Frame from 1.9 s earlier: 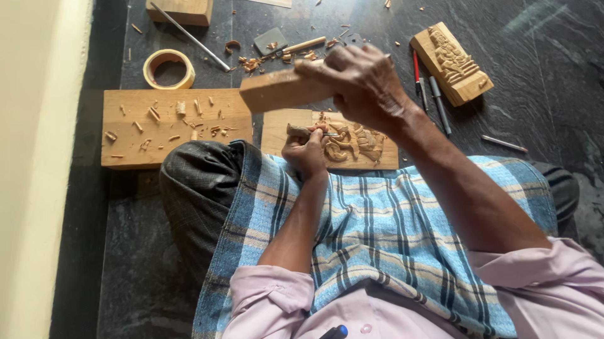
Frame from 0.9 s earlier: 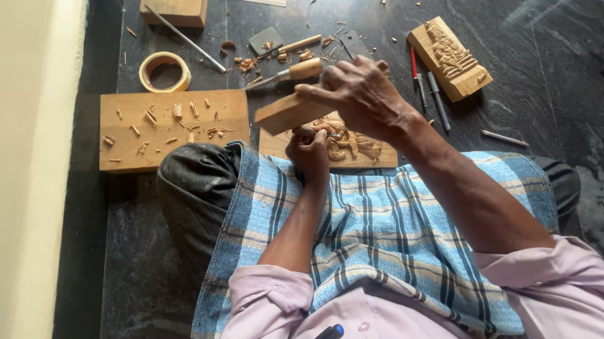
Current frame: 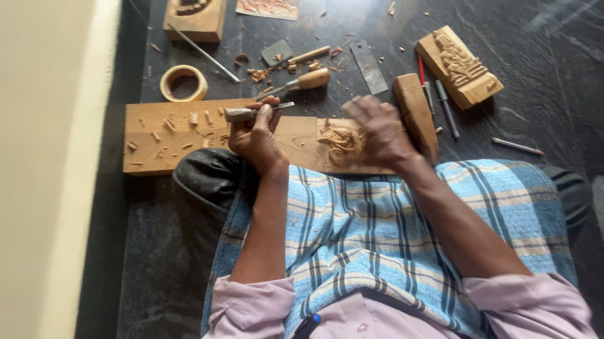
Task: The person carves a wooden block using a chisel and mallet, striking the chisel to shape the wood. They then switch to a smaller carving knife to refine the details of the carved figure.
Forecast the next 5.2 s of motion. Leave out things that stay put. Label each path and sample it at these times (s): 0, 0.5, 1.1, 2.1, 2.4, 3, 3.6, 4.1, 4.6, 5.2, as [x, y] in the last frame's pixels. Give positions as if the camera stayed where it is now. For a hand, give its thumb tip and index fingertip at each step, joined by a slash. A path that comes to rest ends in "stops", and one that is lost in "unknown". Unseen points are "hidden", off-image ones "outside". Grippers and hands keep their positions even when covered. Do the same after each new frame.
wooden mallet: [416, 115] [416, 115] [416, 115] [416, 115] [416, 115] [416, 115] [422, 122] [478, 126] [442, 144] [400, 142]
small chisel with worn grey handle: [257, 111] [247, 114] [245, 114] [242, 111] [244, 111] [298, 80] [365, 129] stops
flat wooden board with partly carved relief: [337, 145] [349, 140] [321, 117] [332, 138] stops
left hand: [267, 106]/[258, 104] [258, 108]/[249, 106] [258, 109]/[251, 106] [253, 104]/[247, 101] [255, 105]/[250, 103] [308, 78]/[302, 64] [380, 121]/[382, 123] [377, 124]/[374, 129] stops
right hand: [344, 157]/[350, 108] [334, 161]/[371, 121] [356, 127]/[353, 114] [319, 167]/[324, 111] [322, 165]/[316, 111] [423, 149]/[440, 124] [414, 152]/[442, 127] [449, 148]/[449, 154] [414, 168]/[428, 158] [380, 170]/[404, 148]

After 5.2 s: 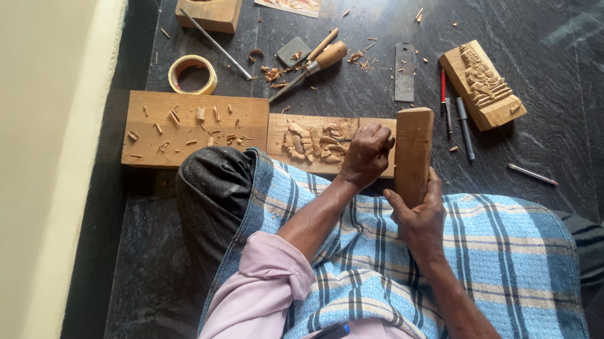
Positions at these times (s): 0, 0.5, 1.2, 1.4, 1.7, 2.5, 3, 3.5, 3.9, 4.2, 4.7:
wooden mallet: [412, 165] [415, 165] [415, 168] [404, 168] [424, 161] [409, 164] [402, 167] [416, 157] [399, 163] [411, 160] [414, 156]
left hand: [385, 141]/[385, 142] [385, 143]/[386, 144] [384, 143]/[386, 146] [382, 142]/[384, 144] [397, 145]/[394, 148] [379, 144]/[382, 147] stops
right hand: [388, 191]/[415, 171] [388, 191]/[422, 165] [388, 190]/[422, 164] [384, 191]/[417, 163] [396, 186]/[429, 163] [384, 192]/[428, 162] [378, 192]/[418, 162] [388, 184]/[432, 155] [379, 189]/[423, 157] [383, 187]/[429, 156] [387, 180]/[422, 153]

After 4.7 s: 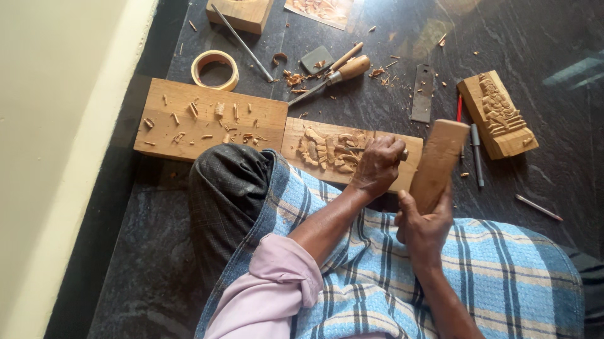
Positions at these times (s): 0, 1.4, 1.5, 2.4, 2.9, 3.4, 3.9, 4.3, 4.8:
wooden mallet: [434, 173] [427, 166] [422, 167] [422, 169] [437, 168] [425, 167] [423, 167] [426, 171] [435, 169]
left hand: [396, 154]/[400, 152] [395, 148]/[397, 148] [396, 148]/[398, 148] [389, 149]/[392, 149] [392, 152]/[396, 150] [390, 150]/[395, 152] [390, 150]/[394, 152] [389, 154]/[393, 157] [393, 155]/[393, 162]

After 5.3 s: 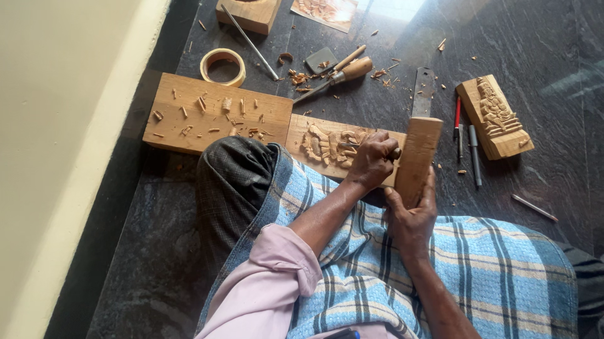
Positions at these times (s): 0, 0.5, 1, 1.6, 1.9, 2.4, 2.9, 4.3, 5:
wooden mallet: [415, 169] [421, 167] [423, 166] [415, 176] [429, 173] [428, 173] [431, 171] [423, 171] [428, 166]
small chisel with worn grey handle: [377, 149] [378, 149] [377, 150] [375, 162] [377, 162] [375, 154] [378, 153] stops
left hand: [389, 151]/[391, 156] [389, 151]/[392, 154] [389, 150]/[390, 155] [385, 166]/[385, 171] [394, 165]/[390, 172] [391, 156]/[388, 162] [397, 154]/[394, 159] [392, 153]/[390, 158] [388, 152]/[391, 159]
right hand: [389, 190]/[430, 167] [394, 188]/[437, 167] [396, 189]/[435, 166] [390, 197]/[431, 173] [402, 192]/[435, 170] [398, 195]/[440, 173] [400, 190]/[438, 166] [397, 190]/[432, 168] [403, 183]/[436, 164]

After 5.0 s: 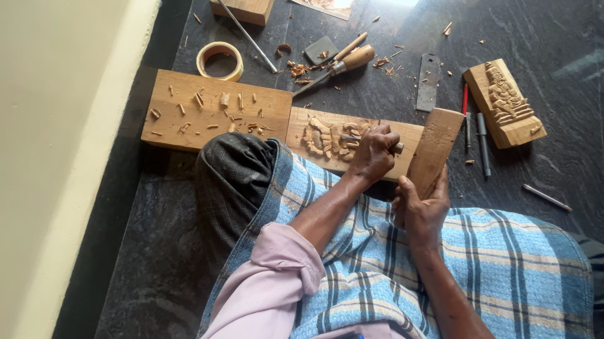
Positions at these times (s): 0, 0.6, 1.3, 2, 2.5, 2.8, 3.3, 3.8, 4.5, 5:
wooden mallet: [429, 160] [432, 165] [419, 169] [420, 169] [424, 168] [416, 172] [429, 172] [436, 159] [432, 154] [448, 156]
small chisel with worn grey handle: [379, 144] [381, 149] [380, 147] [381, 154] [380, 150] [381, 154] [389, 153] [386, 143] [390, 148] [379, 151]
left hand: [388, 145]/[392, 152] [394, 150]/[391, 156] [390, 150]/[389, 155] [392, 160]/[392, 163] [388, 154]/[390, 158] [387, 159]/[391, 161] [417, 153]/[413, 147] [415, 139]/[399, 134] [417, 144]/[412, 146] [399, 145]/[402, 145]
right hand: [404, 179]/[438, 157] [403, 186]/[444, 164] [396, 187]/[431, 163] [400, 187]/[421, 166] [401, 186]/[423, 164] [396, 190]/[416, 167] [411, 180]/[417, 174] [420, 166]/[425, 163] [418, 164]/[422, 159] [433, 164]/[436, 162]

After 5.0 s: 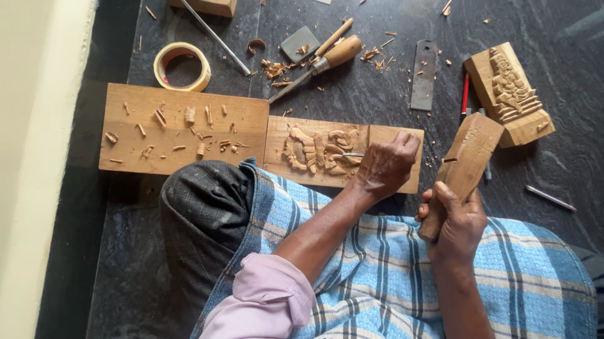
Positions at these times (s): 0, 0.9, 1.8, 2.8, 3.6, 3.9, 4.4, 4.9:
wooden mallet: [461, 173] [444, 175] [428, 174] [440, 177] [431, 172] [426, 169] [486, 156] [428, 163]
small chisel with worn grey handle: [380, 156] [379, 153] [376, 152] [376, 151] [375, 148] [373, 147] [375, 148] [370, 145]
left hand: [404, 150]/[408, 150] [404, 145]/[402, 153] [403, 144]/[401, 148] [404, 151]/[401, 152] [399, 142]/[400, 144] stops
right hand: [442, 184]/[446, 178] [418, 193]/[436, 174] [401, 197]/[435, 168] [409, 195]/[432, 175] [397, 199]/[448, 171] [397, 201]/[444, 165] [440, 185]/[470, 163] [405, 193]/[449, 152]

